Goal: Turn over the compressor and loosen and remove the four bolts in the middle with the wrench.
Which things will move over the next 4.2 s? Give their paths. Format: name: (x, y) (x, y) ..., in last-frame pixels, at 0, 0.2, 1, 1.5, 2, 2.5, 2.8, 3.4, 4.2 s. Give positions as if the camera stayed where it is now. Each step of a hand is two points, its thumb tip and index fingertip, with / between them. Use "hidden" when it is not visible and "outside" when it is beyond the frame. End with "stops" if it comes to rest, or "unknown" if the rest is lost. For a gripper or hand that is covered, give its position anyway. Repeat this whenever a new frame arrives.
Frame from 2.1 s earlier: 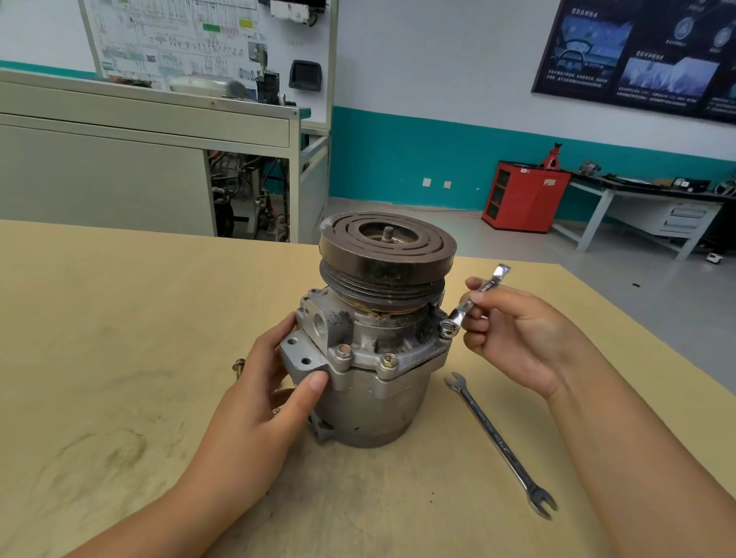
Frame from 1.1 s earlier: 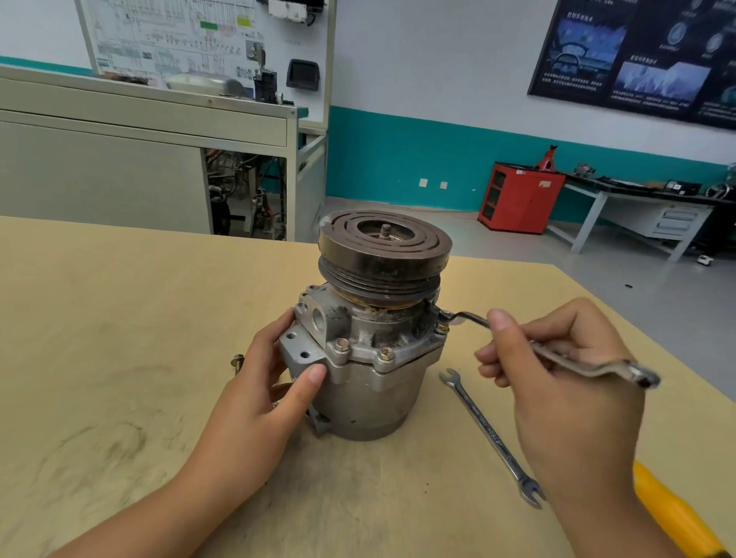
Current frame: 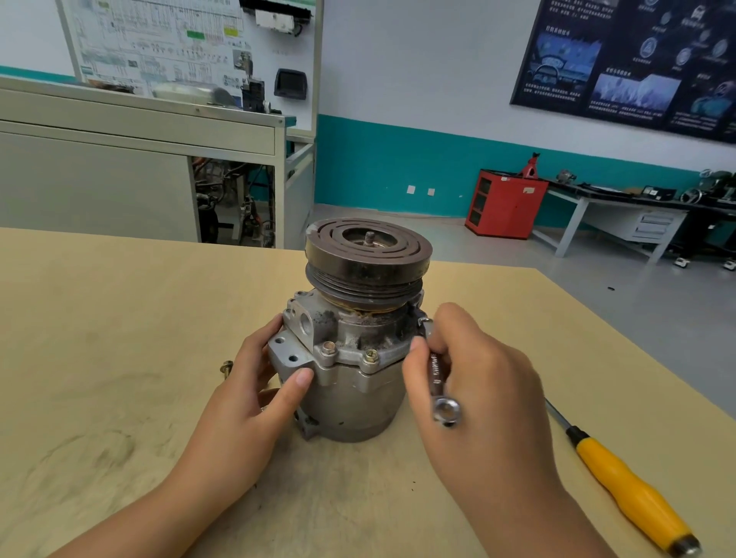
chrome offset ring wrench: (435, 366) (437, 374) (459, 372) (451, 384) (507, 348) (459, 298) (443, 292) (522, 315) (448, 377)
right hand: (413, 357)/(435, 368) (419, 346)/(443, 374) (435, 340)/(434, 364) (428, 356)/(424, 373) (471, 349)/(467, 344) (447, 298)/(443, 281) (439, 285)/(442, 273) (526, 314)/(542, 304) (420, 364)/(420, 340)

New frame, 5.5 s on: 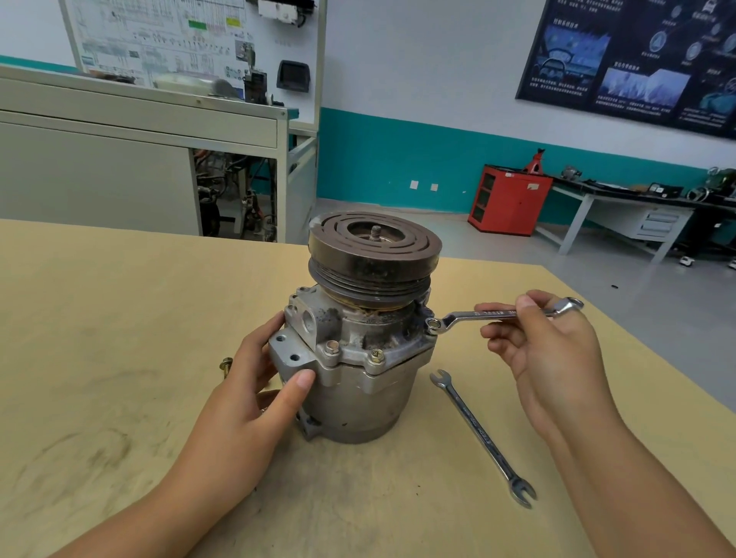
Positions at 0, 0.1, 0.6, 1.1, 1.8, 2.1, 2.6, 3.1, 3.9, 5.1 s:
chrome offset ring wrench: (501, 314) (492, 308) (443, 294) (489, 279) (473, 379) (454, 377) (521, 336) (472, 298) (525, 301) (508, 309)
right hand: (521, 296)/(524, 291) (508, 290)/(508, 283) (420, 271)/(415, 275) (485, 261)/(461, 261) (442, 360)/(449, 348) (421, 374)/(429, 368) (501, 332)/(498, 328) (452, 284)/(460, 287) (495, 279)/(494, 278) (491, 297)/(498, 296)

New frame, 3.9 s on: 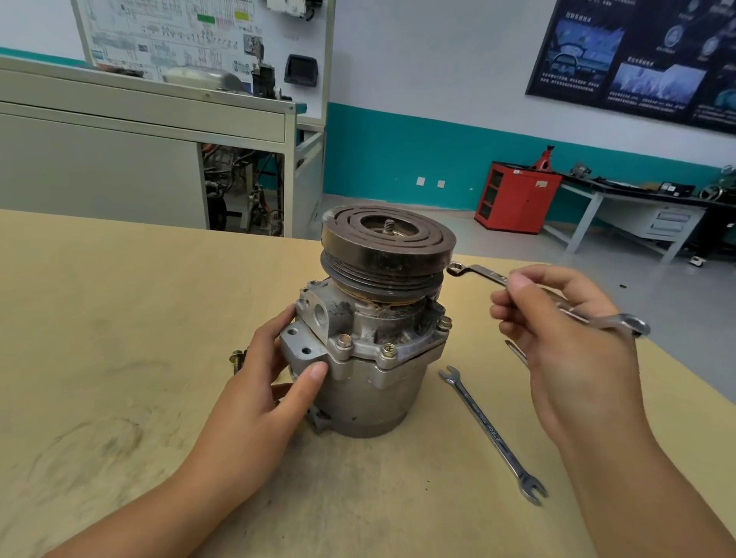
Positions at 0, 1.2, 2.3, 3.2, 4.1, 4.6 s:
chrome offset ring wrench: (541, 297) (521, 306) (528, 295) (527, 350) (451, 278) (557, 315)
right hand: (509, 275)/(509, 273) (503, 293)/(511, 292) (504, 267)/(491, 279) (489, 325)/(488, 343) (440, 263)/(435, 272) (499, 283)/(519, 301)

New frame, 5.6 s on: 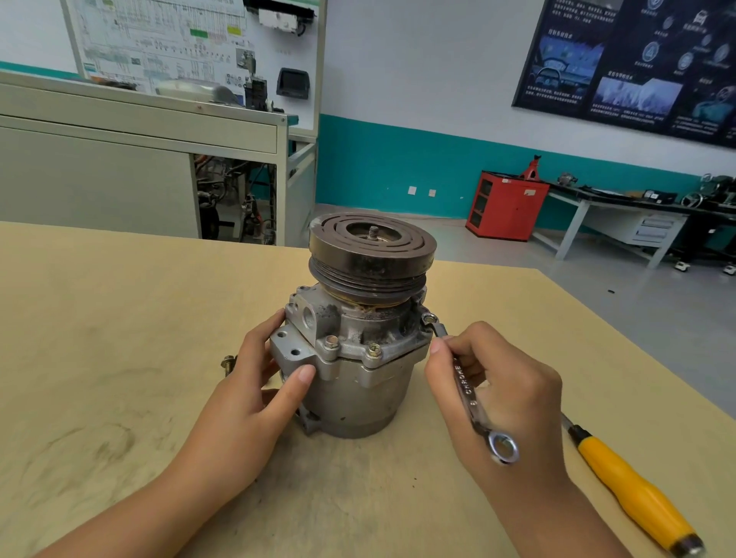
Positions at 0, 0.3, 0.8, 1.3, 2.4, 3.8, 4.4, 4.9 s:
chrome offset ring wrench: (461, 377) (514, 354) (479, 302) (436, 283) (464, 367) (493, 274) (470, 363) (499, 359)
right hand: (437, 338)/(442, 367) (469, 326)/(468, 343) (456, 302)/(471, 307) (426, 275)/(431, 285) (426, 357)/(441, 365) (481, 266)/(470, 270) (442, 337)/(442, 343) (462, 325)/(451, 332)

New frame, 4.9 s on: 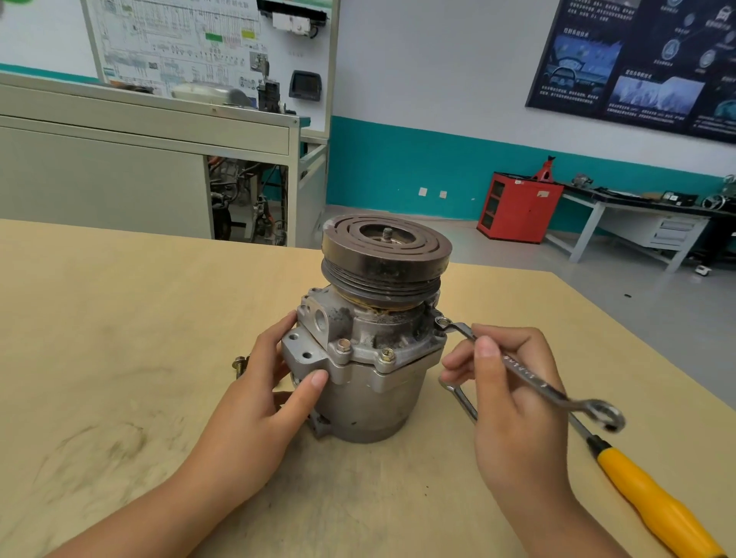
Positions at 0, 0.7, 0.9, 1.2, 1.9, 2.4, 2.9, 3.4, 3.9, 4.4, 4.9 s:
chrome offset ring wrench: (517, 367) (468, 289) (513, 302) (557, 328) (471, 369) (516, 314) (550, 306) (472, 388) (535, 344) (473, 298) (521, 275)
right hand: (479, 331)/(467, 338) (463, 286)/(445, 284) (505, 288)/(492, 298) (506, 307)/(489, 309) (435, 342)/(439, 328) (497, 303)/(483, 293) (520, 289)/(531, 294) (440, 342)/(447, 342) (491, 311)/(492, 311) (462, 289)/(454, 280) (507, 263)/(496, 263)

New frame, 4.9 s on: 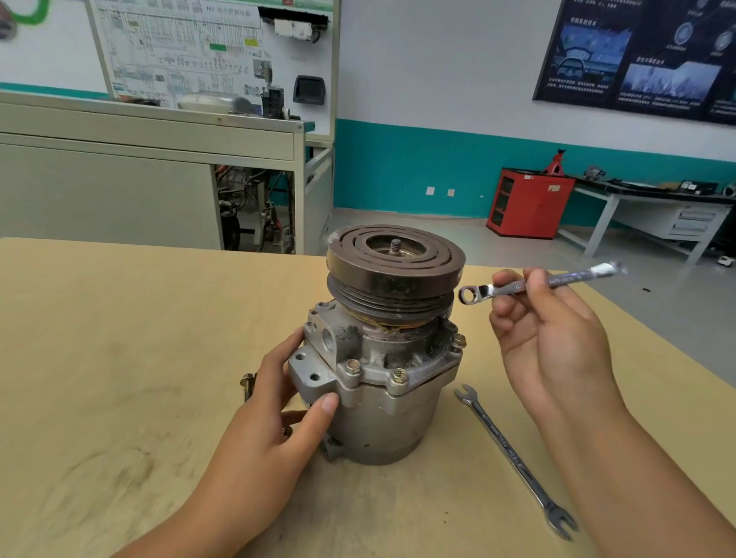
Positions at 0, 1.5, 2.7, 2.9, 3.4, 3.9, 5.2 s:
chrome offset ring wrench: (541, 283) (542, 334) (518, 394) (505, 404) (560, 340) (467, 301) (519, 404)
right hand: (525, 270)/(513, 272) (510, 321)/(517, 323) (465, 376)/(479, 389) (463, 376)/(484, 405) (532, 347)/(518, 347) (456, 291)/(449, 289) (482, 382)/(474, 378)

